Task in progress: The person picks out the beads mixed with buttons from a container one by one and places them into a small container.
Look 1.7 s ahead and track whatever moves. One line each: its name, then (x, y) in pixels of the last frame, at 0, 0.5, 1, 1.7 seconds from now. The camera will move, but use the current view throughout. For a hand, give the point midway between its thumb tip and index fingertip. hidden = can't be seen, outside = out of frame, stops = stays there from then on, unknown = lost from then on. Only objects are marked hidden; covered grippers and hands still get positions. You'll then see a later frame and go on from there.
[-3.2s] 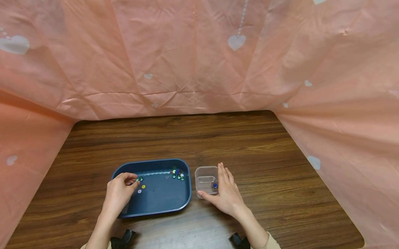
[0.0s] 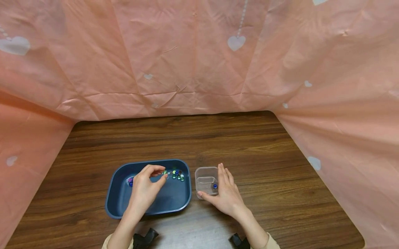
green glass bead: (165, 172) (173, 171) (180, 169) (192, 168)
left hand: (170, 173) (178, 172) (185, 169) (197, 168)

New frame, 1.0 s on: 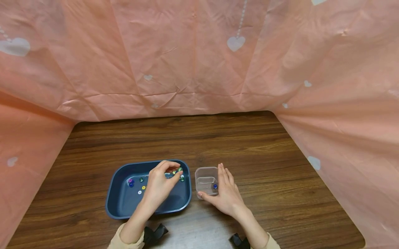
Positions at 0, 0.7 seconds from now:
green glass bead: (180, 169) (192, 168)
left hand: (185, 170) (197, 168)

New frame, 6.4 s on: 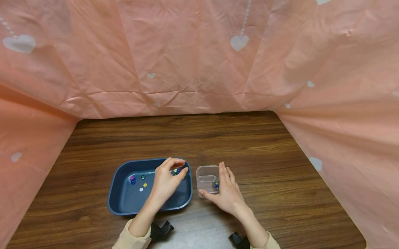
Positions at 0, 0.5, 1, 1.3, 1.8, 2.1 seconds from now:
left hand: (190, 166) (184, 166) (178, 167) (172, 166) (163, 167) (159, 167)

